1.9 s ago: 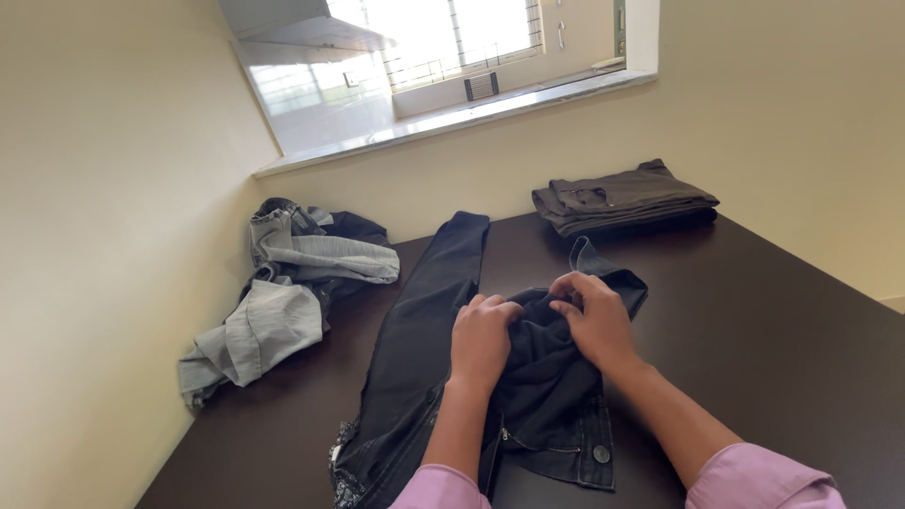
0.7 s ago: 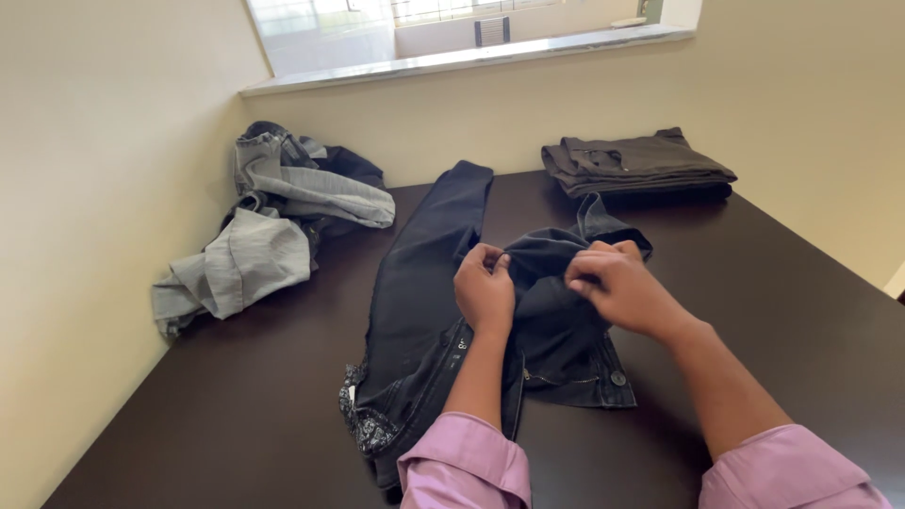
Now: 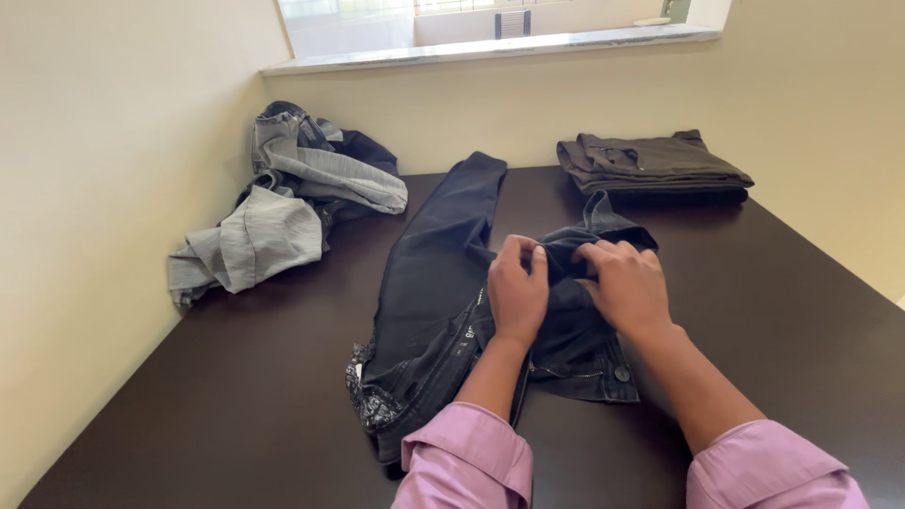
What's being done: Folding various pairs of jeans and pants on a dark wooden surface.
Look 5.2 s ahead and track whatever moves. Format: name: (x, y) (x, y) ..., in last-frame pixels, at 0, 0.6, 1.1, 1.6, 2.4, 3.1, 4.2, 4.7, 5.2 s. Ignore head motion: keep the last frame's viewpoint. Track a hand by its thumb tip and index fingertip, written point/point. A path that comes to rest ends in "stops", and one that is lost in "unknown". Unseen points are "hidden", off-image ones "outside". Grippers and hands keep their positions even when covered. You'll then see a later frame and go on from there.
left hand: (540, 247)/(537, 250) (548, 276)/(562, 267) (545, 258)/(542, 255) (534, 257)/(530, 256) (560, 270)/(564, 268) (545, 257)/(542, 256) (559, 257)/(544, 248) (647, 342)/(609, 338) (572, 290)/(585, 278)
right hand: (580, 278)/(581, 260) (579, 276)/(580, 272) (588, 278)/(591, 272) (613, 289)/(621, 286) (592, 276)/(590, 257) (585, 281)/(589, 271) (606, 260)/(602, 271) (616, 254)/(615, 262) (596, 273)/(600, 262)

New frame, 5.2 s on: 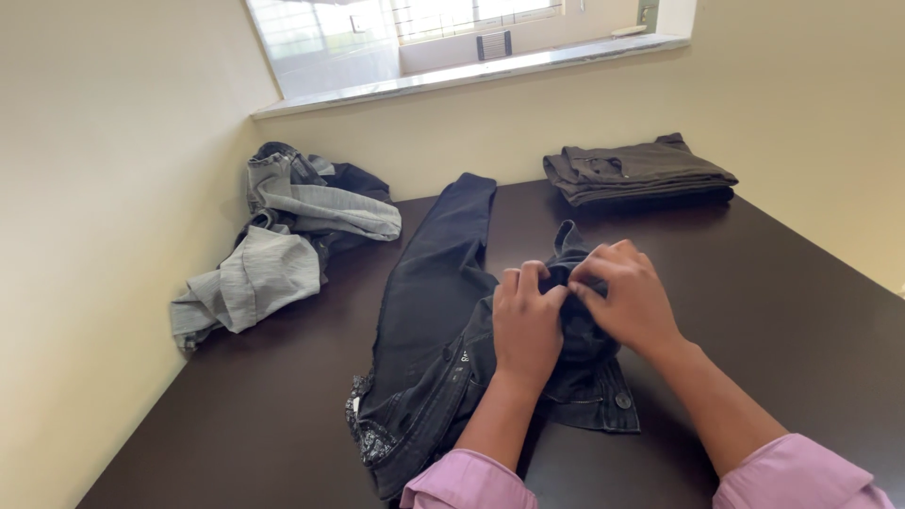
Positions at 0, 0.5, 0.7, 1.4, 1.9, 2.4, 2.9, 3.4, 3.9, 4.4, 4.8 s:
left hand: (554, 303)/(565, 290) (529, 297)/(537, 288) (533, 291)/(536, 286) (514, 277)/(512, 279) (540, 289)/(549, 266) (523, 281)/(529, 277) (532, 275)/(528, 288) (549, 286)/(536, 294) (532, 291)/(531, 294) (537, 291)/(533, 292) (541, 302)/(541, 298)
right hand: (577, 283)/(580, 272) (568, 312)/(569, 297) (567, 319)/(565, 299) (575, 296)/(576, 289) (589, 277)/(592, 270) (554, 313)/(562, 300) (569, 285)/(565, 281) (572, 306)/(574, 299) (585, 281)/(588, 278) (604, 267)/(604, 266) (573, 278)/(587, 287)

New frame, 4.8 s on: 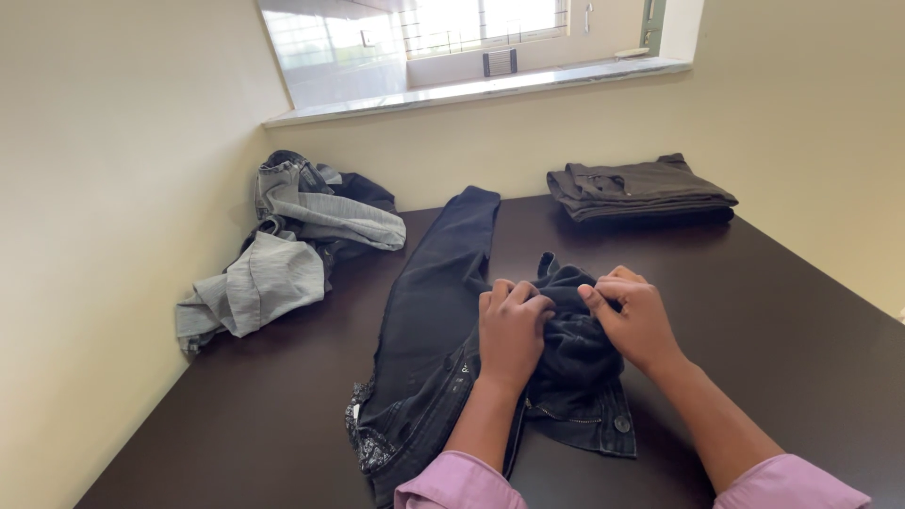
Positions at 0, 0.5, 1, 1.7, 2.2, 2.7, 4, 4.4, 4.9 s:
left hand: (550, 312)/(551, 308) (529, 288)/(537, 290) (539, 285)/(528, 287) (577, 321)/(564, 312) (552, 309)/(564, 292) (550, 304)/(551, 307) (536, 297)/(536, 298) (517, 293)/(517, 291) (527, 294)/(522, 293)
right hand: (583, 289)/(596, 298) (576, 319)/(573, 302) (573, 300)/(577, 297) (616, 272)/(604, 276) (601, 276)/(592, 280) (571, 319)/(577, 300) (578, 316)/(565, 308) (588, 335)/(575, 338) (565, 310)/(561, 305)

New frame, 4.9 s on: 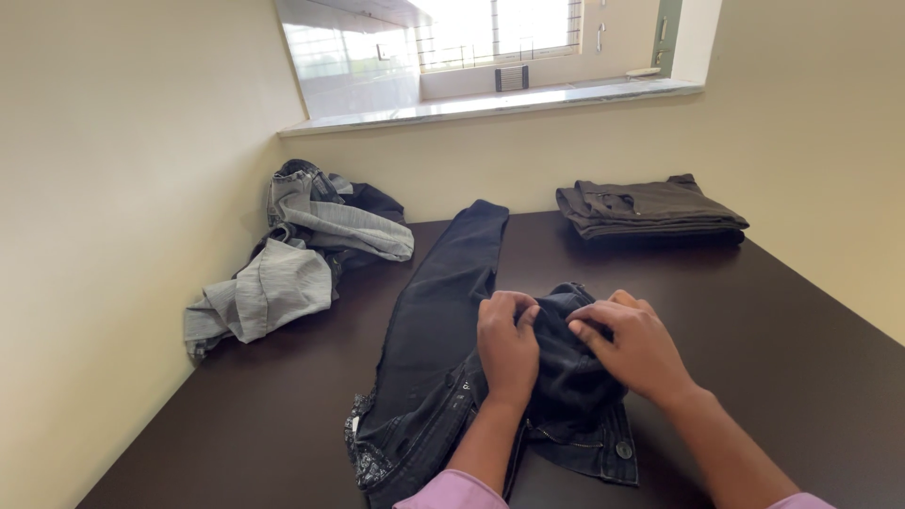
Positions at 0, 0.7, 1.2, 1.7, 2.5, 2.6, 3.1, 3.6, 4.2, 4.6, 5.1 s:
left hand: (536, 307)/(531, 306) (574, 346)/(576, 329) (563, 321)/(566, 312) (535, 324)/(542, 317) (513, 305)/(513, 304) (508, 304)/(507, 304) (499, 302)/(500, 302) (560, 322)/(549, 318) (575, 335)/(567, 330) (567, 318)/(550, 332) (573, 329)/(562, 333)
right hand: (574, 325)/(570, 319) (599, 300)/(591, 308) (596, 298)/(594, 303) (569, 346)/(569, 332) (581, 342)/(578, 335) (581, 336)/(582, 327) (596, 307)/(601, 305) (586, 323)/(596, 323) (591, 314)/(585, 306) (594, 319)/(597, 310) (586, 325)/(586, 315)

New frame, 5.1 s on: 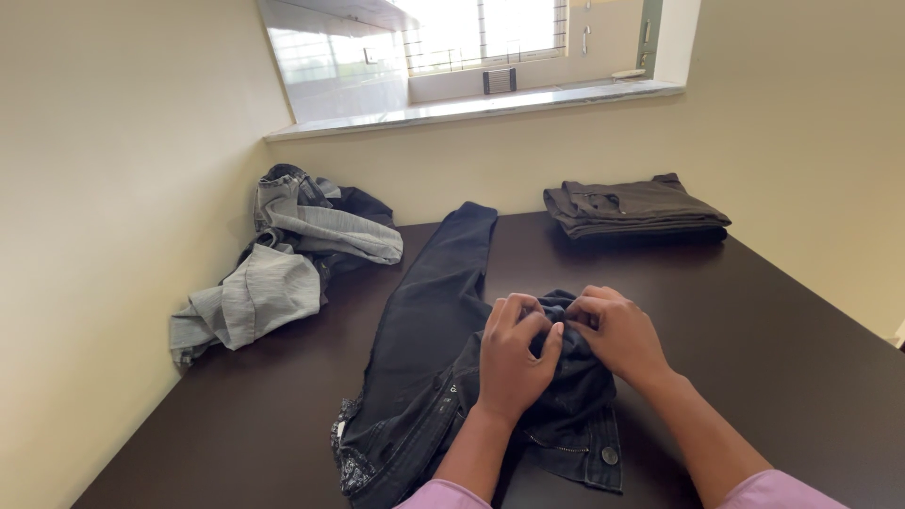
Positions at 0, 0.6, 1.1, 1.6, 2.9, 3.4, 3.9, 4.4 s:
left hand: (558, 327)/(547, 332) (533, 335)/(553, 290) (527, 326)/(550, 307) (539, 322)/(535, 319) (491, 292)/(488, 295) (537, 326)/(527, 322) (528, 333)/(536, 327) (528, 327)/(534, 326)
right hand: (572, 323)/(572, 313) (580, 295)/(574, 297) (571, 328)/(571, 319) (569, 334)/(567, 331) (554, 350)/(561, 344) (561, 326)/(566, 318) (567, 325)/(565, 328) (579, 303)/(578, 302)

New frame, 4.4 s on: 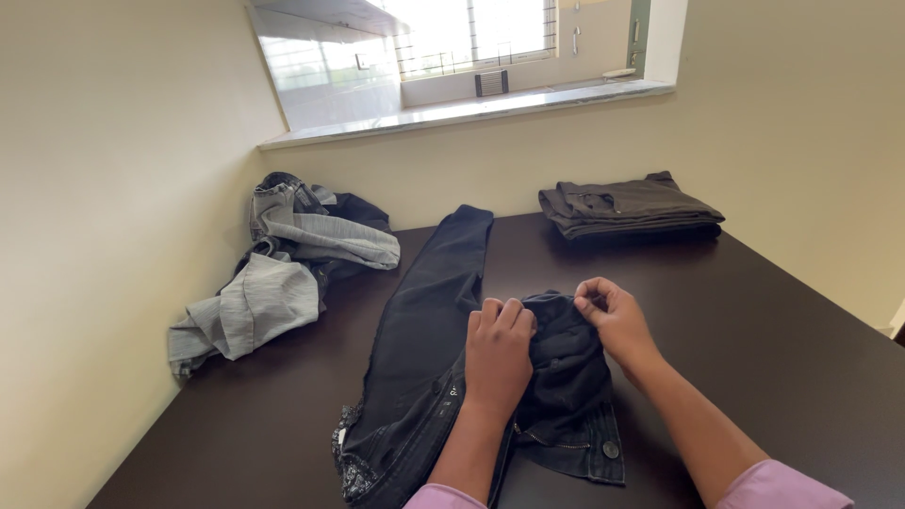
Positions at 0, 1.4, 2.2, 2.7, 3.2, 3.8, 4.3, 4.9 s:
left hand: (524, 328)/(530, 326) (498, 309)/(498, 311) (503, 310)/(501, 313) (529, 313)/(527, 306) (539, 313)/(542, 312) (507, 287)/(507, 284) (543, 323)/(536, 309) (537, 335)/(545, 327)
right hand: (574, 303)/(573, 302) (541, 337)/(547, 333) (566, 307)/(571, 310) (569, 336)/(566, 325) (560, 339)/(557, 324) (565, 356)/(569, 350) (560, 328)/(550, 299) (588, 288)/(583, 290)

